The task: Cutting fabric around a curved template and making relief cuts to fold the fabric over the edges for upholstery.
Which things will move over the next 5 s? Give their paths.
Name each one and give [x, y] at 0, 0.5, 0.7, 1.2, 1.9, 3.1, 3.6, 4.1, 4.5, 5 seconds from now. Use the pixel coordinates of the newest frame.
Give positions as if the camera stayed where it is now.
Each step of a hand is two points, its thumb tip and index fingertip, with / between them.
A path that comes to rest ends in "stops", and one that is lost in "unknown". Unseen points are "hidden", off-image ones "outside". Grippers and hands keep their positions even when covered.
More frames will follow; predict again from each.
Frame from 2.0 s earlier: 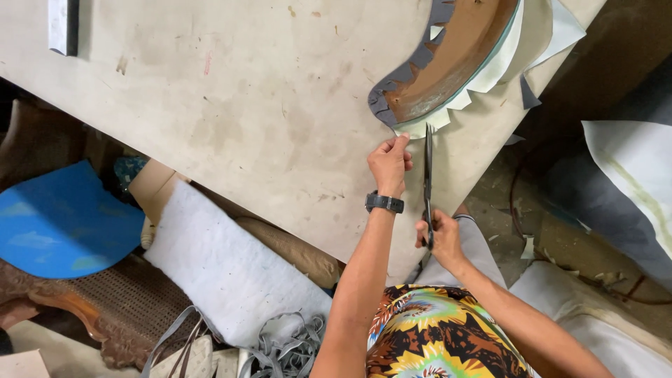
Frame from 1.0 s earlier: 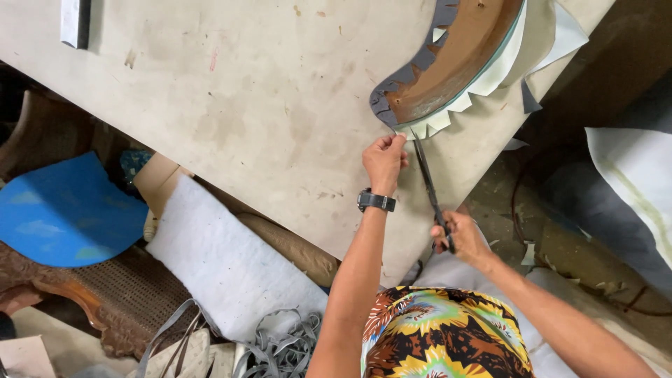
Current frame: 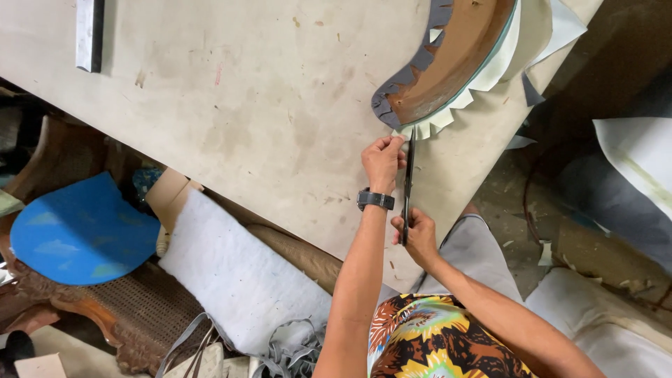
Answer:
large black tailor's scissors: [407, 189] [547, 171] [578, 120] [627, 75] [601, 91] [531, 119] [522, 128] [525, 125] [602, 85] [574, 55]
curved brown template wrapped in grey fabric: [465, 44] outside outside outside outside outside outside outside outside outside
left hand: [402, 140]/[401, 142] [422, 133]/[411, 130] [424, 131]/[409, 125] [422, 142]/[419, 141] [490, 111]/[484, 110] [483, 90]/[487, 97] [484, 98]/[494, 105] [483, 98]/[493, 103] [492, 72]/[504, 83] [499, 70]/[508, 76]
right hand: [392, 217]/[401, 225] [557, 205]/[553, 215] [598, 161]/[605, 159] [657, 111]/[671, 111] [641, 120]/[656, 110] [547, 157]/[554, 155] [529, 168]/[540, 166] [535, 165]/[545, 162] [646, 118]/[654, 111] [626, 73]/[633, 58]

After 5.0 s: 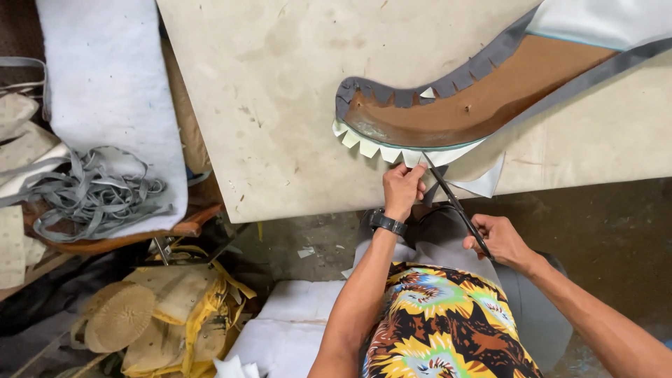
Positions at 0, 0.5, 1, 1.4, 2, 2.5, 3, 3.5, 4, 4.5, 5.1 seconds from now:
large black tailor's scissors: [458, 207] [455, 207] [436, 221] [427, 219] [432, 221] [507, 226] [523, 193] [520, 187] [517, 182] [517, 186] outside
curved brown template wrapped in grey fabric: [483, 103] [481, 101] [480, 107] [478, 111] [478, 112] [485, 103] [490, 97] [491, 91] [489, 92] [489, 96] [483, 96]
left hand: [424, 167]/[423, 176] [422, 170]/[421, 179] [435, 173]/[428, 180] [434, 170]/[426, 181] [435, 174]/[427, 182] [451, 165]/[448, 175] [451, 161]/[457, 170] [456, 155]/[457, 164] [453, 159]/[457, 169] [452, 164]/[453, 171] [410, 211]/[392, 222]
right hand: [458, 245]/[472, 241] [457, 251]/[470, 248] [415, 252]/[424, 259] [399, 245]/[406, 253] [407, 247]/[414, 255] [505, 259]/[529, 269] [544, 227]/[568, 226] [543, 217]/[564, 216] [538, 210]/[559, 207] [536, 223]/[561, 213] [613, 151]/[638, 164]

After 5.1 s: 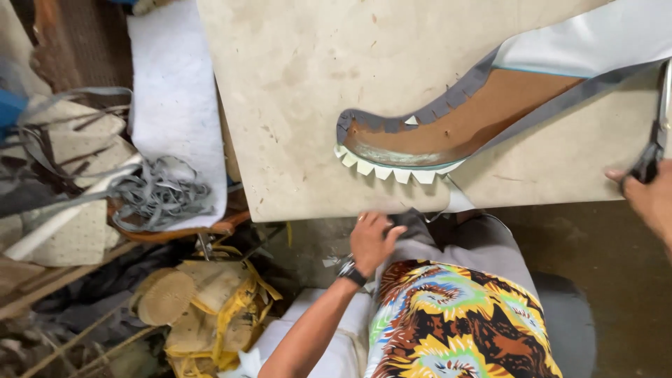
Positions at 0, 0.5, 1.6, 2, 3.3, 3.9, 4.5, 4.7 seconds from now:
large black tailor's scissors: [658, 131] [610, 166] stops
left hand: [398, 223]/[382, 232] [426, 191]/[418, 167] [424, 159]/[412, 143] [385, 135]/[383, 130] [402, 177]/[400, 176] [373, 165]/[367, 151] [392, 160]/[382, 153] [392, 159]/[382, 153]
right hand: [604, 178]/[630, 191] [432, 181]/[428, 175] [428, 145]/[428, 148] [437, 158]/[441, 157] [404, 167]/[406, 166] [402, 155]/[406, 157] stops

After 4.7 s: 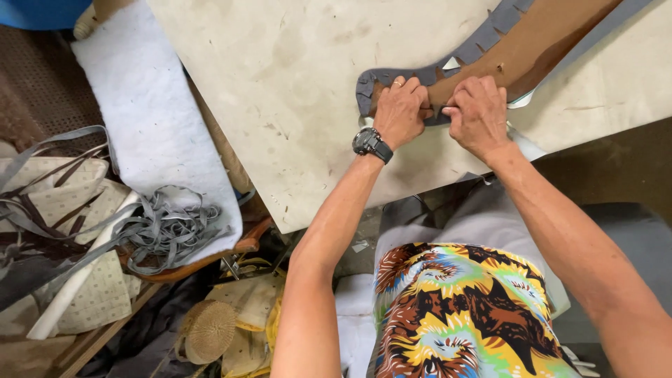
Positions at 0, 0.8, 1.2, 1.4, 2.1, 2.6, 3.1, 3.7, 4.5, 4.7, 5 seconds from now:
curved brown template wrapped in grey fabric: [512, 58] [518, 55] [508, 67] [507, 74] [503, 73] [504, 69] [500, 68] [503, 68] [504, 73] [435, 46] [417, 28]
left hand: [434, 113]/[421, 109] [401, 86]/[406, 81] [386, 147]/[384, 126] [392, 137]/[387, 132] [396, 112]/[390, 110] [398, 109]/[394, 100] [348, 123]/[348, 102] [363, 123]/[371, 106] [372, 129]/[366, 134] [373, 160]/[372, 170] [389, 155]/[393, 153]
right hand: [443, 108]/[453, 109] [438, 97]/[454, 84] [398, 145]/[400, 115] [405, 139]/[411, 134] [407, 124]/[409, 125] [410, 122]/[413, 104] [376, 126]/[376, 110] [371, 114]/[375, 122] [511, 119]/[529, 113] [481, 65]/[493, 44] [453, 157]/[443, 157]

